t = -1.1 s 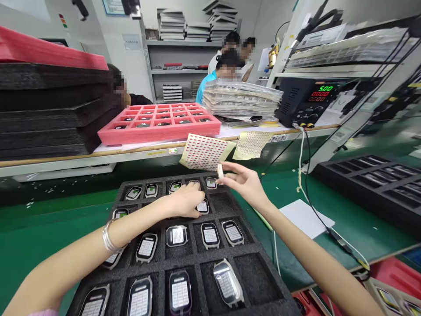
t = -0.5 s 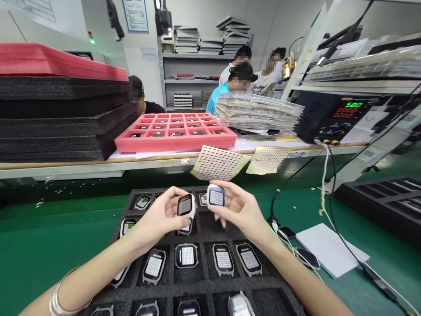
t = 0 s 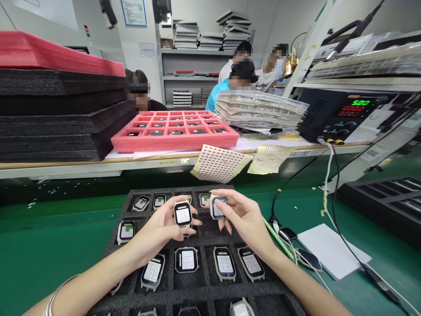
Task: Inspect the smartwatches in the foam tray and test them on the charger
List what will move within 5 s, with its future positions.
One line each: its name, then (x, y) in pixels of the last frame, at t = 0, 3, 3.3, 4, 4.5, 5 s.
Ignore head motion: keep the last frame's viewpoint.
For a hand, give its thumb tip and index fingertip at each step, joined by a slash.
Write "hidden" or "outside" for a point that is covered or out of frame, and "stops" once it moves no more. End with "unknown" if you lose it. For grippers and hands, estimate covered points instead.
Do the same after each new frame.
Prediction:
silver smartwatch body: (219, 207) (208, 206) (210, 211) (219, 208) (213, 206) (215, 211)
right hand: (216, 201)/(210, 192) (212, 214)/(205, 184) (212, 225)/(205, 190) (219, 201)/(211, 190) (213, 215)/(208, 186) (218, 207)/(208, 192)

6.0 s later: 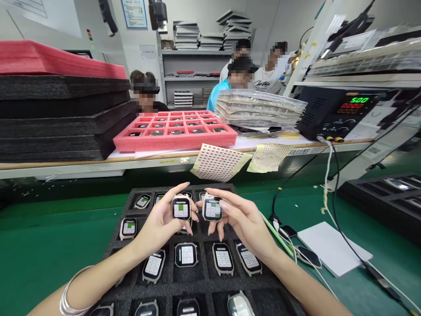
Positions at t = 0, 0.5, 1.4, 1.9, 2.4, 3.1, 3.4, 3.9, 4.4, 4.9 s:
silver smartwatch body: (181, 208) (181, 209) (182, 210) (180, 210) (182, 207) (211, 224) stops
silver smartwatch body: (212, 208) (211, 206) (212, 205) (212, 206) (212, 205) (238, 222) stops
silver smartwatch body: (223, 258) (223, 258) (223, 258) (223, 258) (223, 258) (223, 258) (223, 258) (222, 269) (216, 214) (198, 220)
silver smartwatch body: (248, 257) (248, 257) (248, 257) (248, 257) (248, 257) (248, 257) (248, 257) (264, 272) (250, 206) (227, 203)
left hand: (190, 219)/(189, 182) (189, 218)/(189, 182) (193, 220)/(190, 183) (189, 205)/(190, 186) (196, 216)/(186, 181) (221, 232)/(215, 217) (214, 246)/(216, 236) (218, 269)/(219, 257) (220, 226)/(217, 205) (206, 234)/(210, 205)
right hand: (218, 204)/(205, 190) (211, 217)/(205, 187) (211, 215)/(207, 185) (213, 216)/(207, 188) (214, 218)/(208, 186) (247, 238)/(234, 217) (259, 275)/(241, 250) (271, 296)/(252, 260) (245, 226)/(238, 188) (225, 199)/(219, 187)

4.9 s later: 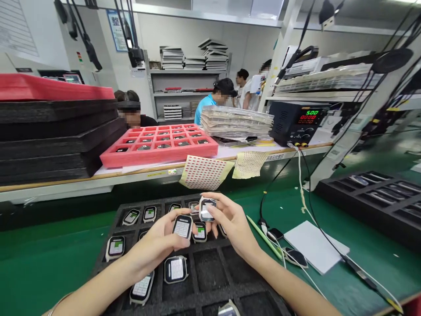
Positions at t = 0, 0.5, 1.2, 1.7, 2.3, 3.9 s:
silver smartwatch body: (182, 228) (180, 226) (175, 223) (173, 220) (173, 221) (171, 228)
silver smartwatch body: (208, 209) (204, 213) (207, 217) (204, 214) (204, 221) hidden
left hand: (190, 241)/(194, 212) (185, 219)/(192, 204) (179, 226)/(183, 199) (177, 229)/(181, 198) (178, 232)/(182, 199) (175, 220)/(180, 197)
right hand: (206, 205)/(201, 195) (210, 209)/(201, 195) (208, 208)/(201, 201) (203, 219)/(199, 195) (202, 219)/(196, 205) unknown

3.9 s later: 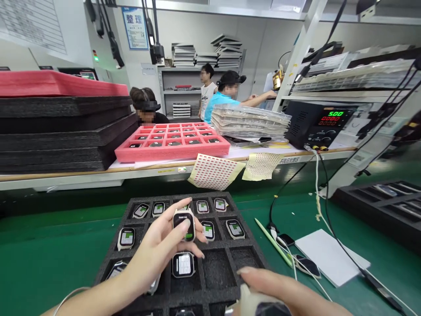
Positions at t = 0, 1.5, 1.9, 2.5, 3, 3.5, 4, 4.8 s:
silver smartwatch body: (184, 226) hidden (150, 215) (188, 228) (186, 226) (182, 219) (181, 225) (193, 232)
silver smartwatch body: hidden (219, 230) (217, 216) (218, 217) (216, 219) (212, 217) (211, 223) (238, 237)

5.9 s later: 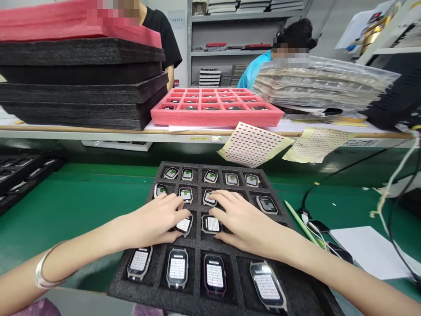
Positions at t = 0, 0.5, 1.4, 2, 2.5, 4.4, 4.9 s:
silver smartwatch body: (184, 224) (182, 220) (231, 166) (233, 181) (227, 176) hidden hidden
silver smartwatch body: (212, 224) (216, 211) (267, 183) (272, 184) (270, 184) hidden hidden
left hand: (178, 227)/(186, 220) (182, 229)/(191, 218) (224, 188)/(220, 163) (223, 196)/(228, 172) (222, 179)/(225, 171) unknown
right hand: (220, 232)/(213, 217) (223, 226)/(215, 206) (254, 190)/(245, 172) (265, 183)/(250, 172) (261, 190)/(252, 173) unknown

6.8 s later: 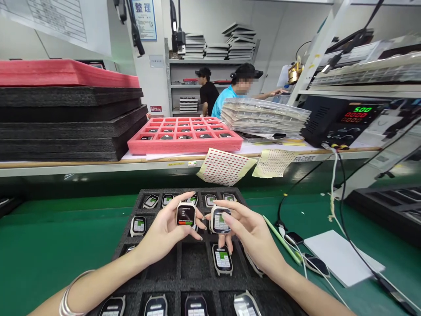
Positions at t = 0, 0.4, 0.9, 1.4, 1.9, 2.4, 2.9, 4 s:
silver smartwatch body: (185, 216) (182, 213) (183, 217) (158, 256) hidden hidden hidden (142, 264)
silver smartwatch body: (221, 219) (214, 221) (211, 224) (185, 255) hidden hidden hidden (182, 260)
silver smartwatch body: (112, 308) (112, 308) (112, 308) (112, 308) (116, 297) (118, 286) (121, 274) (123, 231)
silver smartwatch body: (128, 249) (128, 249) (128, 249) (128, 249) (127, 245) hidden hidden (160, 230)
left hand: (198, 221)/(197, 191) (194, 216)/(193, 191) (197, 232)/(188, 188) (171, 271)/(171, 238) outside/(93, 305) (101, 301)/(108, 293) outside/(104, 268) (116, 257)/(127, 211)
right hand: (223, 214)/(214, 202) (216, 230)/(208, 202) (208, 241)/(204, 206) (187, 255)/(178, 237) (127, 249)/(130, 242) unknown

